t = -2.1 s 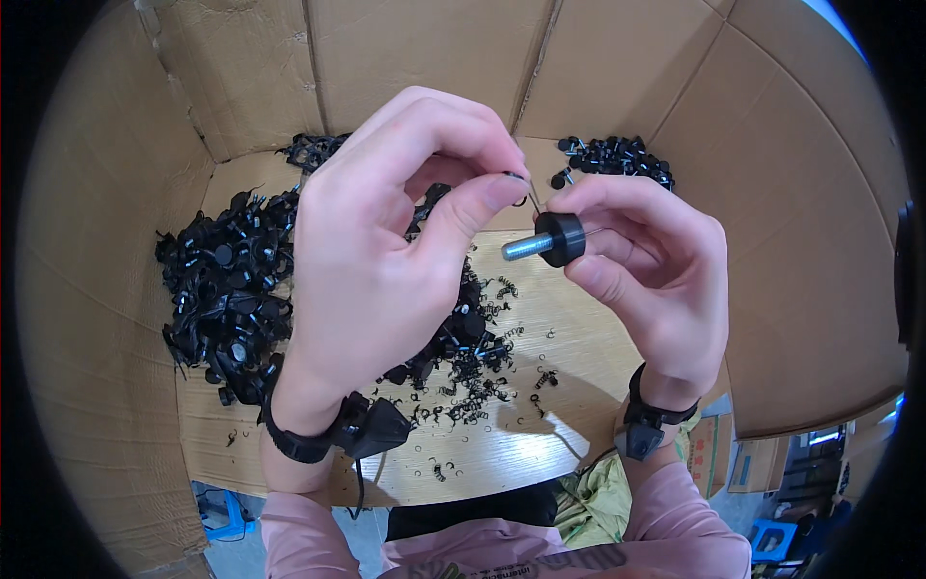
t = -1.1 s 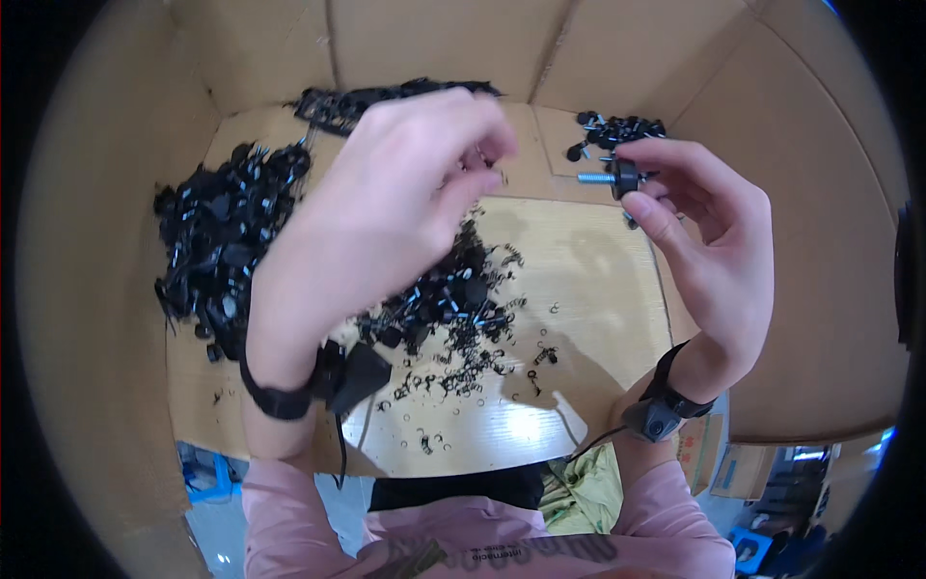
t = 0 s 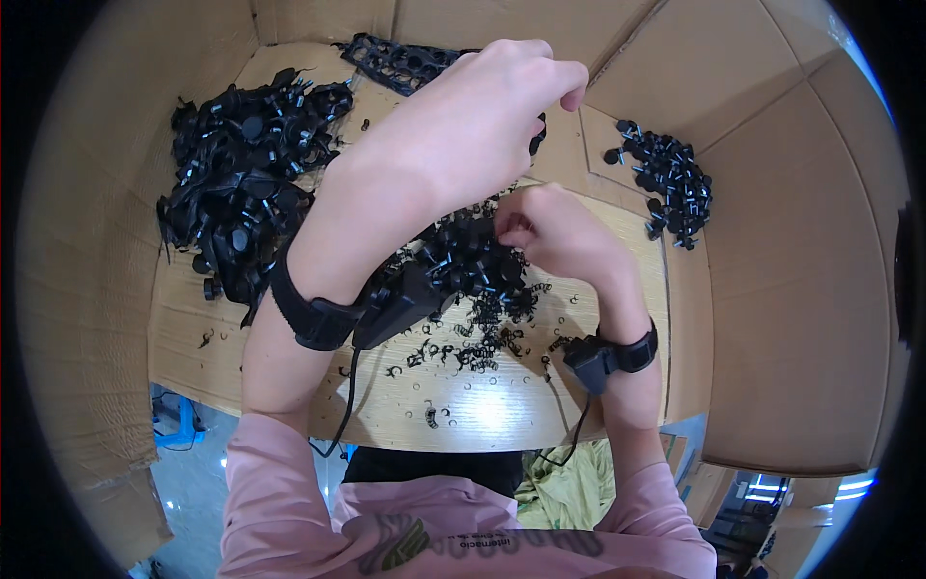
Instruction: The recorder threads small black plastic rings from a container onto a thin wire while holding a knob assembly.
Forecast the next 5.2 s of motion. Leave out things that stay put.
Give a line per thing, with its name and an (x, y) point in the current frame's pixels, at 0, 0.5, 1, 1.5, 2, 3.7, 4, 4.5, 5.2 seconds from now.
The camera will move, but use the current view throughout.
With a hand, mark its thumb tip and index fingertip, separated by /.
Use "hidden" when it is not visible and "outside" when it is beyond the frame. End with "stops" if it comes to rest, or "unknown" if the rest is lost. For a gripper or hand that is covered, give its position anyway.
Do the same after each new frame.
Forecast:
black rubber knob with threaded bolt: hidden (611, 137) (698, 145) (689, 149) (691, 148) (677, 154) (689, 154) (635, 180) (707, 134)
thin black rubber strand: hidden hidden hidden hidden hidden hidden hidden (564, 165) (674, 124)
left hand: (534, 112)/(558, 96) (601, 153)/(600, 122) (678, 159)/(688, 95) (666, 162)/(669, 97) (652, 133)/(673, 93) (646, 155)/(653, 132) (648, 145)/(662, 109) (593, 100)/(614, 83) (663, 152)/(661, 118)
right hand: (515, 238)/(514, 229) (621, 146)/(615, 124) (665, 173)/(718, 118) (668, 184)/(716, 127) (676, 177)/(713, 119) (658, 190)/(698, 139) (682, 184)/(716, 129) (649, 200)/(668, 148) (699, 159)/(730, 119)

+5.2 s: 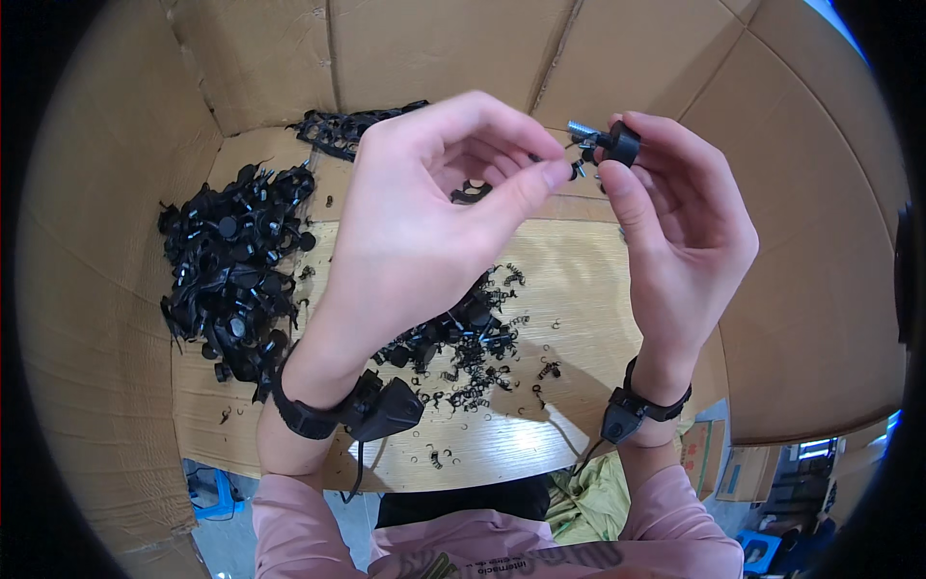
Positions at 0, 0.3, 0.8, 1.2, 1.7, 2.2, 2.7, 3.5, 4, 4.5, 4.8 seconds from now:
black rubber knob with threaded bolt: (615, 142) (613, 140) (626, 144) (668, 127) (598, 156) (605, 157) (559, 247) hidden hidden hidden hidden
black rubber knob with threaded bolt: hidden hidden hidden hidden hidden hidden hidden (449, 283) (526, 168) (569, 157) (586, 158)
thin black rubber strand: (569, 148) (574, 153) (515, 81) (472, 39) (513, 81) (560, 139) (397, 35) hidden hidden hidden hidden
left hand: (561, 182)/(557, 145) (557, 178)/(553, 151) (385, 86)/(381, 82) (258, 27)/(282, 17) (568, 159)/(564, 138) (542, 143)/(536, 135) (392, 49)/(392, 44) (438, 107)/(429, 104) (485, 123)/(484, 123) (541, 175)/(541, 132) (542, 170)/(549, 119)
right hand: (613, 171)/(636, 116) (615, 169)/(639, 116) (631, 167)/(644, 125) (664, 147)/(682, 115) (583, 191)/(625, 145) (605, 186)/(628, 131) (585, 244)/(532, 204) (470, 282)/(443, 264) (536, 192)/(527, 143) (571, 197)/(586, 145) (581, 200)/(606, 164)

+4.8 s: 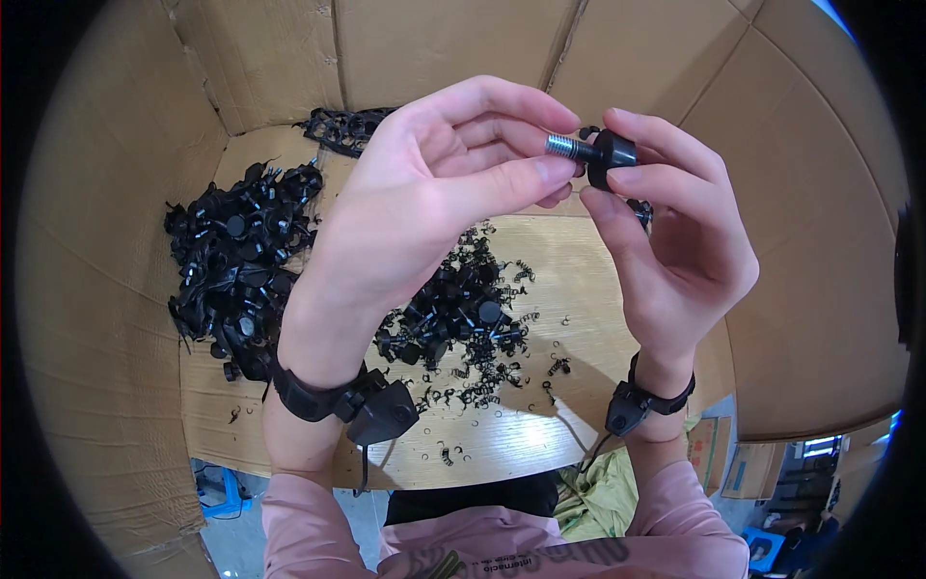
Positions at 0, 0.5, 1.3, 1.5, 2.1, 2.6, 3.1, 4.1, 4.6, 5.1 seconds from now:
black rubber knob with threaded bolt: (600, 156) (593, 154) (581, 178) (583, 181) (603, 178) (590, 180) (588, 176) (612, 180) (600, 206) (573, 198)
thin black rubber strand: hidden hidden hidden hidden (547, 151) hidden hidden hidden (569, 190) (545, 149)
left hand: (558, 168)/(563, 116) (535, 140)/(547, 111) (534, 178)/(542, 159) (533, 186)/(541, 164) (518, 145)/(536, 114) (536, 174)/(553, 153) (546, 195)/(550, 151) (560, 195)/(570, 165) (527, 186)/(551, 167) (532, 125)/(542, 112)
right hand: (596, 198)/(621, 162) (593, 191)/(619, 149) (587, 221)/(599, 202) (587, 224)/(604, 207) (602, 220)/(626, 185) (594, 219)/(610, 207) (590, 218)/(604, 200) (612, 223)/(643, 145) (609, 245)/(618, 170) (592, 223)/(599, 159)

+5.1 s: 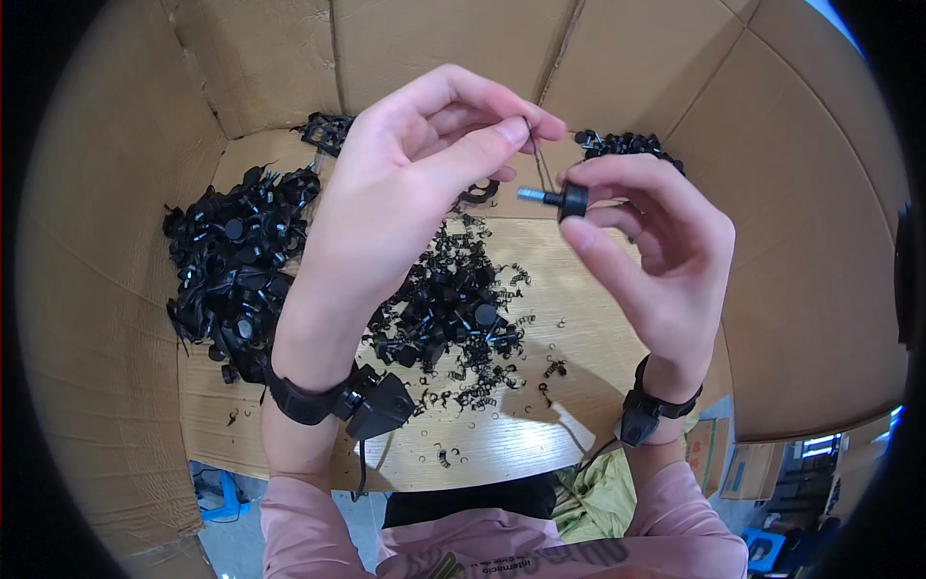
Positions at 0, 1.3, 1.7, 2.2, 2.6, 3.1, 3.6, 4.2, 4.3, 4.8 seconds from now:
black rubber knob with threaded bolt: (566, 201) (651, 135) (615, 161) (626, 169) (617, 183) (628, 155) (598, 188) (635, 166) (646, 142) hidden
thin black rubber strand: (538, 153) (525, 80) hidden hidden hidden hidden (593, 158) hidden hidden hidden
left hand: (526, 131)/(536, 118) (421, 78)/(420, 66) (574, 181)/(589, 132) (591, 202)/(594, 145) (574, 178)/(579, 136) (562, 196)/(584, 175) (553, 163)/(559, 141) (493, 197)/(484, 188) (470, 194)/(457, 190) (467, 202)/(476, 188)
right hand: (584, 225)/(591, 163) (653, 165)/(676, 119) (622, 202)/(646, 137) (639, 199)/(648, 131) (633, 216)/(632, 148) (637, 178)/(641, 132) (605, 212)/(615, 161) (649, 174)/(658, 152) (632, 177)/(646, 150) (525, 336)/(530, 317)

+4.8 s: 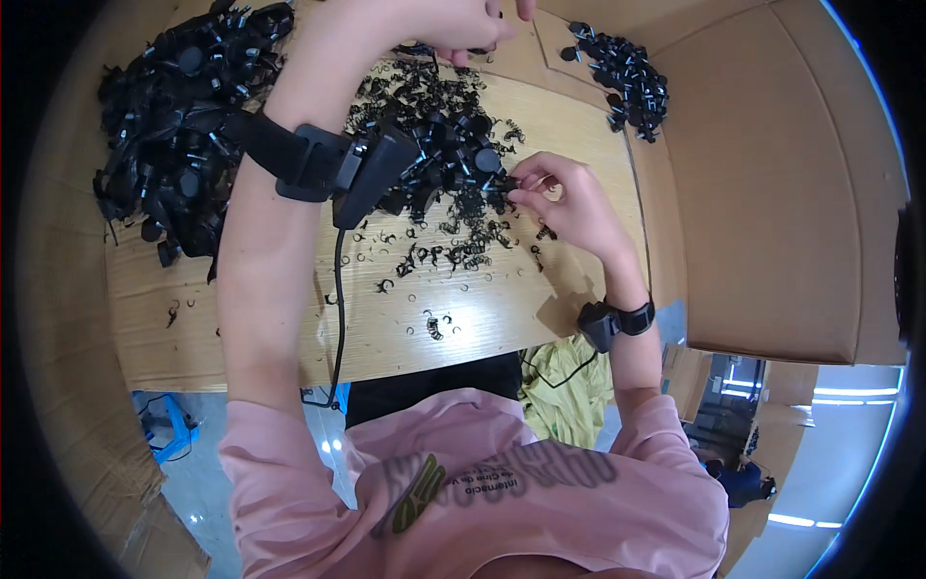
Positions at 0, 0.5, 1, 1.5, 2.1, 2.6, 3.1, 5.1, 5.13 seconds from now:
black rubber knob with threaded bolt: (506, 185) (503, 100) (493, 125) (493, 127) (486, 132) (480, 139) (481, 137) (514, 118) (516, 118)
left hand: (511, 24)/(515, 17) (487, 91)/(487, 91) (476, 129)/(481, 110) (469, 131)/(481, 111) (466, 137)/(470, 117) (456, 138)/(459, 120) (454, 136)/(458, 121) (481, 131)/(483, 100) (483, 134)/(485, 103)
right hand: (515, 194)/(521, 175) (506, 114)/(505, 87) (506, 136)/(492, 118) (508, 137)/(493, 120) (499, 151)/(501, 121) (500, 152)/(499, 127) (497, 154)/(497, 124) (517, 140)/(520, 106) (520, 138)/(523, 105)

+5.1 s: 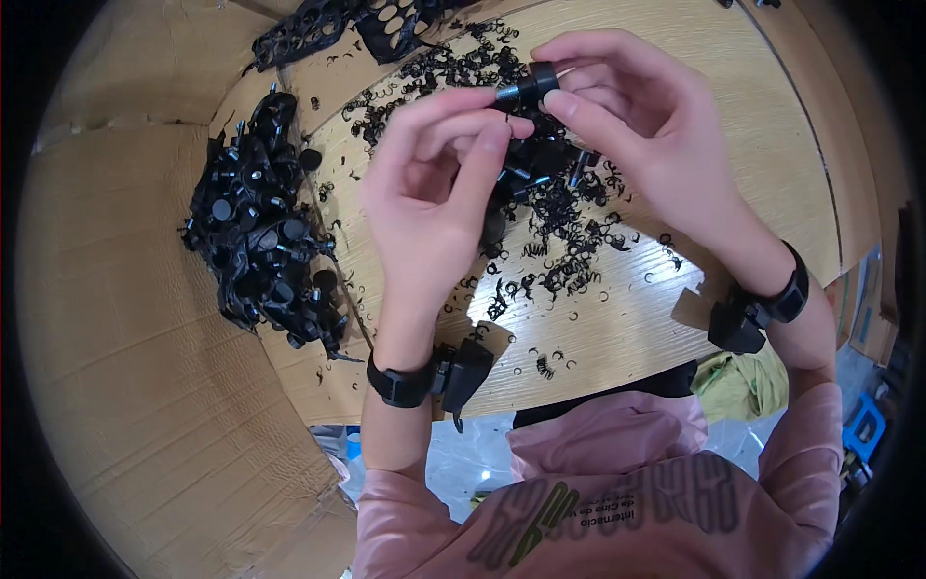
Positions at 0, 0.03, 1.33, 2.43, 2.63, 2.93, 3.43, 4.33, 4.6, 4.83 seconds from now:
black rubber knob with threaded bolt: (534, 84) (535, 84) (534, 87) (529, 95) (528, 96) (555, 51) outside hidden hidden hidden
black rubber knob with threaded bolt: hidden hidden hidden hidden hidden hidden hidden (517, 110) (506, 138) (512, 125)
left hand: (496, 132)/(476, 87) (503, 132)/(482, 88) (498, 142)/(443, 69) (457, 121)/(453, 108) (419, 114)/(414, 111) (388, 112)/(381, 109) (234, 161)/(235, 163) (494, 133)/(489, 110) (477, 133)/(472, 113) (473, 136)/(472, 119)
right hand: (556, 114)/(535, 61) (557, 112)/(536, 57) (561, 110)/(540, 56) (561, 118)/(536, 64) (555, 117)/(535, 70) (573, 74)/(560, 38) (629, 6)/outside (552, 111)/(522, 85) (542, 136)/(516, 108) (541, 146)/(525, 100)

